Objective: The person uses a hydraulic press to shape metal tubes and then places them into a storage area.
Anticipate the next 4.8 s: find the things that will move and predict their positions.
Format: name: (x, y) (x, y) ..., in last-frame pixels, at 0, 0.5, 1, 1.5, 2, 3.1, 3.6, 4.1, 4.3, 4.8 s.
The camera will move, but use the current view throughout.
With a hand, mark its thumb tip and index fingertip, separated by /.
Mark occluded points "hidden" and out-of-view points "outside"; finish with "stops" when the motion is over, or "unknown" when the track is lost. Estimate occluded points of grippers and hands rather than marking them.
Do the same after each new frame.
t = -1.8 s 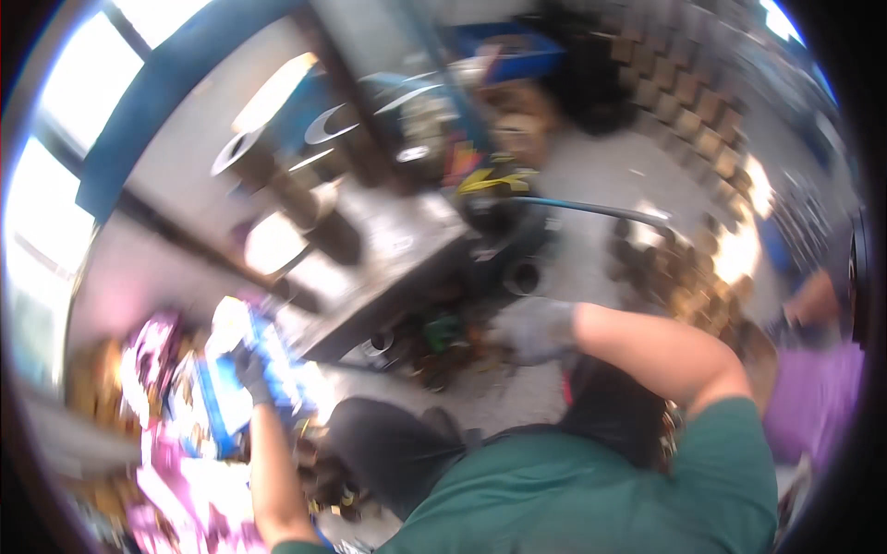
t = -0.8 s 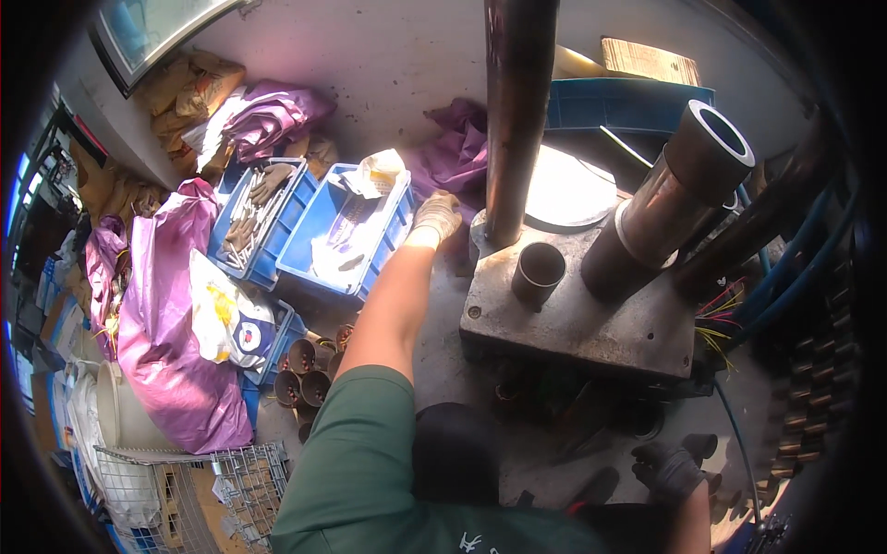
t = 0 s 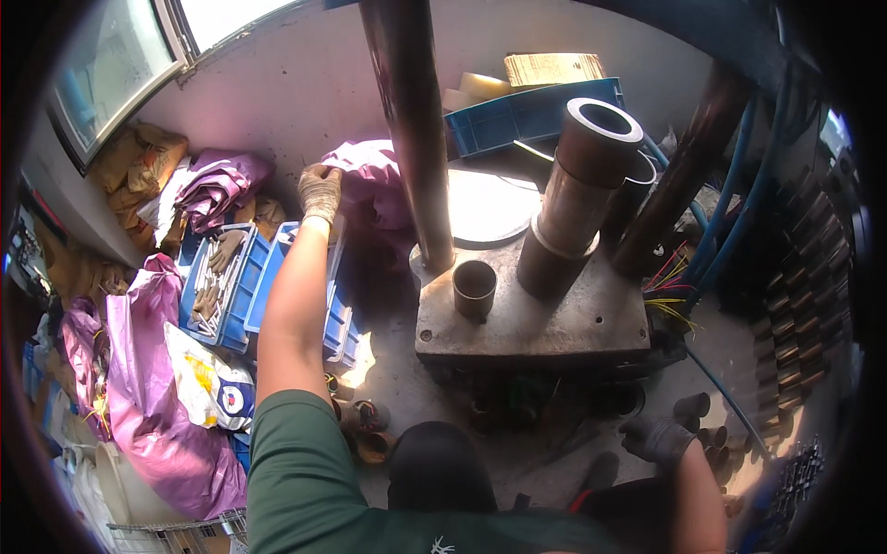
empty purple woven sack: (369, 180) (304, 211) outside hidden hidden hidden hidden hidden hidden hidden
small dark metal tube: (474, 289) (474, 289) (474, 289) (474, 289) (474, 289) (474, 289) (474, 289) (456, 272) (463, 259) (553, 65)
blue press lever with ball knob: (723, 395) (723, 395) (723, 395) (723, 395) (723, 395) (723, 395) (723, 395) (729, 376) (720, 372) (713, 376)
left hand: (335, 172)/(327, 169) (211, 192)/(217, 179) outside outside outside (584, 409)/(591, 391) (589, 419)/(595, 390) (483, 290)/(444, 259) (490, 273)/(457, 239) (578, 86)/(555, 46)
right hand: (624, 445)/(623, 431) (600, 460)/(595, 438) (485, 519)/(478, 505) (617, 525)/(640, 509) unknown

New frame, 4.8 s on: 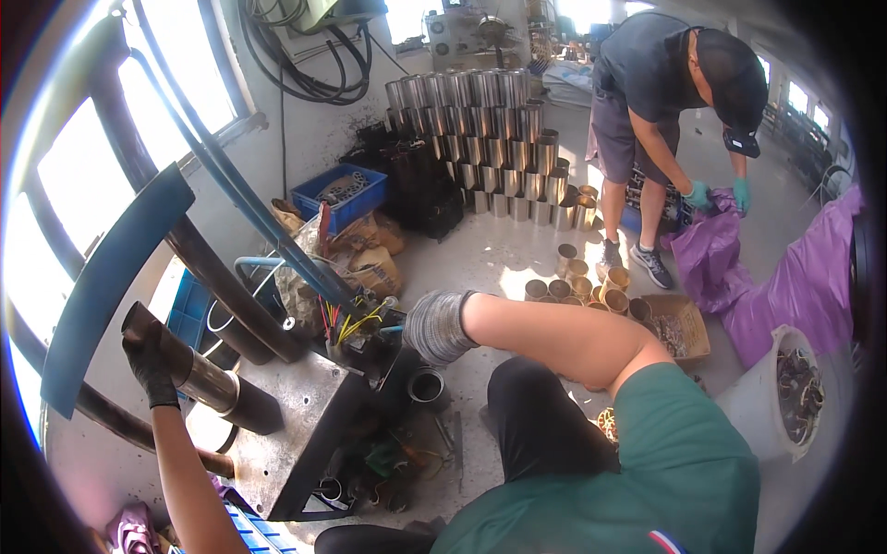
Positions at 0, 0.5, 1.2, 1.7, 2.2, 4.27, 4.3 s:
small dark metal tube: (143, 327) (142, 327) (142, 331) (143, 333) (148, 337) (172, 342) (172, 341)
blue press lever with ball knob: (394, 328) (412, 334) (423, 340) (422, 339) (422, 340) (356, 293) (348, 284)
left hand: (157, 324)/(135, 316) (154, 327)/(149, 337) (168, 332)/(149, 341) (167, 332)/(147, 342) (171, 335)/(150, 345) (180, 342)/(165, 335) (174, 343)/(162, 335)
right hand: (435, 354)/(434, 350) (453, 362)/(455, 353) (467, 375)/(475, 366) (464, 374)/(477, 364) (464, 375)/(477, 364) (307, 226)/(307, 216) (305, 226)/(306, 216)

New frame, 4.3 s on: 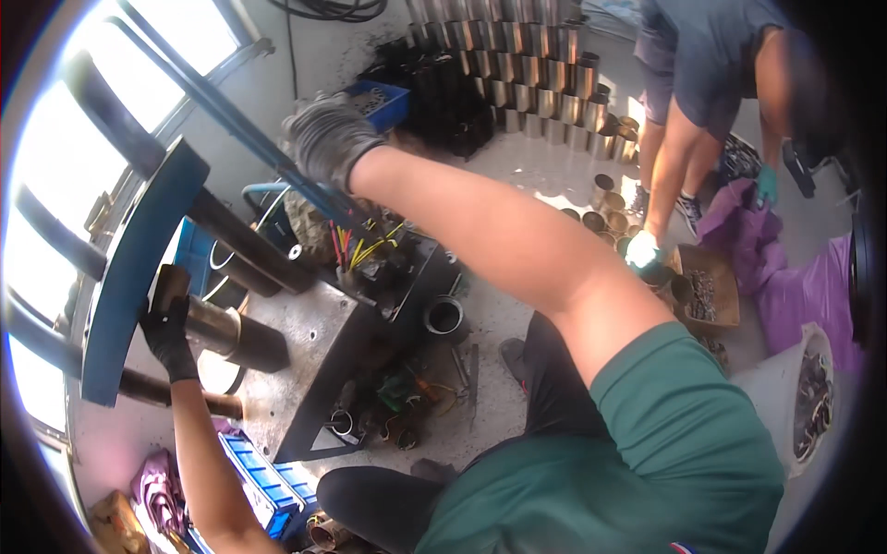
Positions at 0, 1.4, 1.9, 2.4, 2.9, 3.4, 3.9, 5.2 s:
small dark metal tube: (170, 288) (247, 408) stops
blue press lever with ball knob: (355, 208) (434, 251) stops
shiny steel tube: (212, 328) (203, 325) (203, 327) (204, 326) (205, 325) (202, 308) (298, 381) (544, 277)
left hand: (173, 290)/(163, 283) (193, 313)/(164, 313) (207, 313)/(182, 311) (197, 317)/(184, 305) (203, 315)/(186, 307) (214, 308)/(189, 285) (276, 400)/(302, 357) (441, 404)/(427, 369)
right hand: (301, 146)/(303, 135) (375, 398)/(367, 362) (390, 420)/(385, 392) (407, 407)/(399, 398) (409, 396)/(400, 398) (433, 381)/(410, 379) (420, 369)/(401, 365) (556, 276)/(551, 276)

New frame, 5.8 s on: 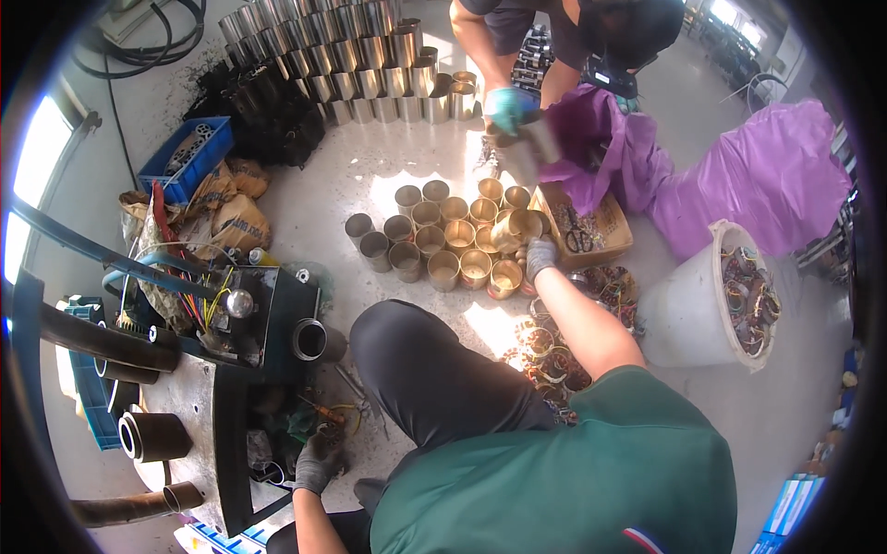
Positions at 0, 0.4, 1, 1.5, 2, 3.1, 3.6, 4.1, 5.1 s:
thick-walled steel sleeve: (130, 436) (130, 436) (130, 436) (130, 436) hidden hidden (228, 372) (212, 366) (175, 394)
shiny steel tube: (516, 230) (537, 216) hidden hidden hidden (530, 232) stops
wide dark steel die cylinder: (159, 436) (159, 436) (159, 436) (157, 438) (163, 431) (188, 414) (187, 430) (185, 429) (152, 445)
left hand: (338, 453)/(325, 433) (337, 460)/(324, 441) (194, 465)/(183, 457) (185, 472)/(182, 470) (181, 456)/(174, 454) (208, 482)/(189, 474) (203, 392)/(182, 383) (193, 426)/(175, 433) (175, 483)/(158, 480)
right hand: (523, 235)/(519, 239) (537, 223)/(533, 225) (370, 294)/(367, 286) (163, 450)/(144, 445) (155, 449)/(127, 440) (176, 386)/(174, 351) (218, 330)/(220, 329) (204, 338)/(202, 314) (183, 386)/(158, 374)

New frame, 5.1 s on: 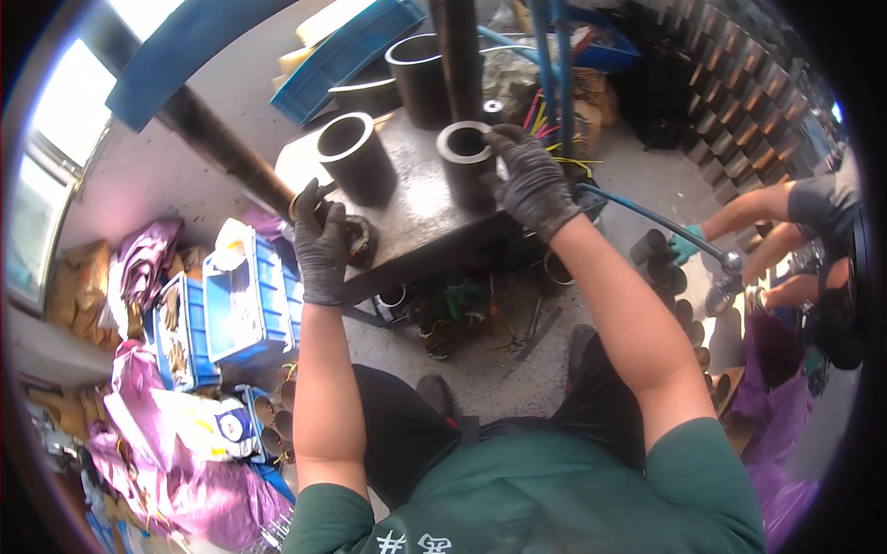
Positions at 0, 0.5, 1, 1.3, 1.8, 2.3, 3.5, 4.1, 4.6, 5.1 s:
ring-shaped motor stator with wires: (356, 241) (352, 236) (437, 245) (515, 257) (670, 306) (678, 451) hidden hidden hidden hidden
shiny steel tube: hidden hidden hidden hidden hidden hidden hidden (331, 466) (333, 465) (349, 475)
left hand: (339, 209)/(323, 186) (369, 252)/(357, 233) (404, 235)/(419, 244) (511, 295)/(501, 269) (498, 314)/(508, 286) (462, 352)/(473, 335) (307, 289)/(306, 279) (364, 479)/(362, 478) (355, 468)/(335, 471) (342, 479)/(344, 482)
right hand: (493, 173)/(488, 137) (527, 210)/(518, 195) (539, 264)/(526, 244) (539, 239)/(526, 229) (673, 312)/(679, 298) (680, 446)/(682, 452) (678, 433)/(683, 436) (679, 326)/(677, 323) (602, 259)/(597, 257) (579, 304)/(571, 293)

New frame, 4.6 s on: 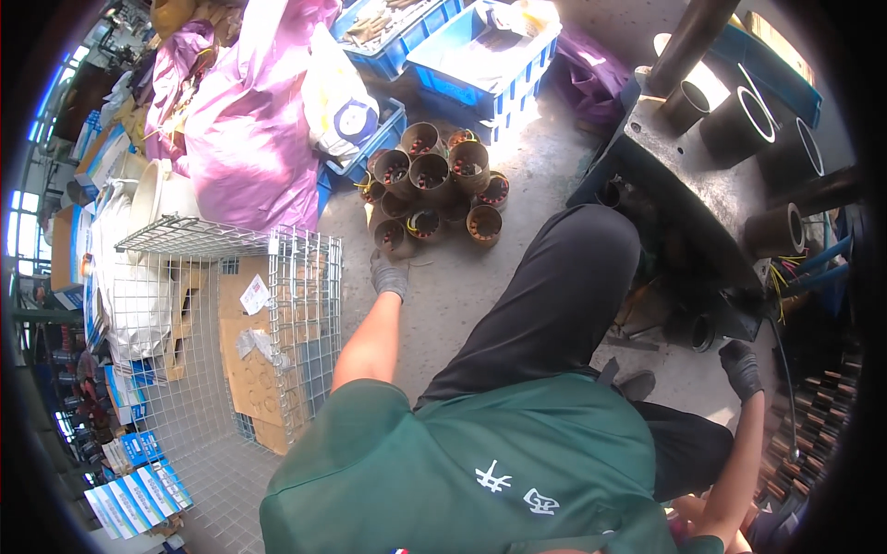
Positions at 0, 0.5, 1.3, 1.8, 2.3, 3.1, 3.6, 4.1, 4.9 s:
blue press lever with ball knob: (784, 367) (784, 367) (784, 367) (784, 367) (784, 367) (784, 367) (784, 367) (805, 346) (802, 342)
thick-walled steel sleeve: (773, 230) (773, 230) (773, 230) (773, 230) (773, 230) (773, 230) (773, 230) (773, 231) (778, 186)
shiny steel tube: (394, 240) (392, 261) (480, 101) (750, 55) (760, 92) (759, 94) (760, 102) (774, 97) (774, 97)
left hand: (404, 261)/(385, 245) (383, 257)/(377, 260) (440, 98)/(465, 93) (747, 38)/(741, 30) (779, 82)/(761, 62) (775, 89)/(764, 63) (790, 106)/(786, 82) (777, 240)/(777, 171) (781, 191)/(778, 148)
right hand: (722, 363)/(722, 358) (710, 369)/(711, 358) (682, 368)/(680, 349) (685, 338)/(681, 316) (685, 329)/(682, 309) (703, 338)/(700, 314) (801, 442)/(815, 440) unknown

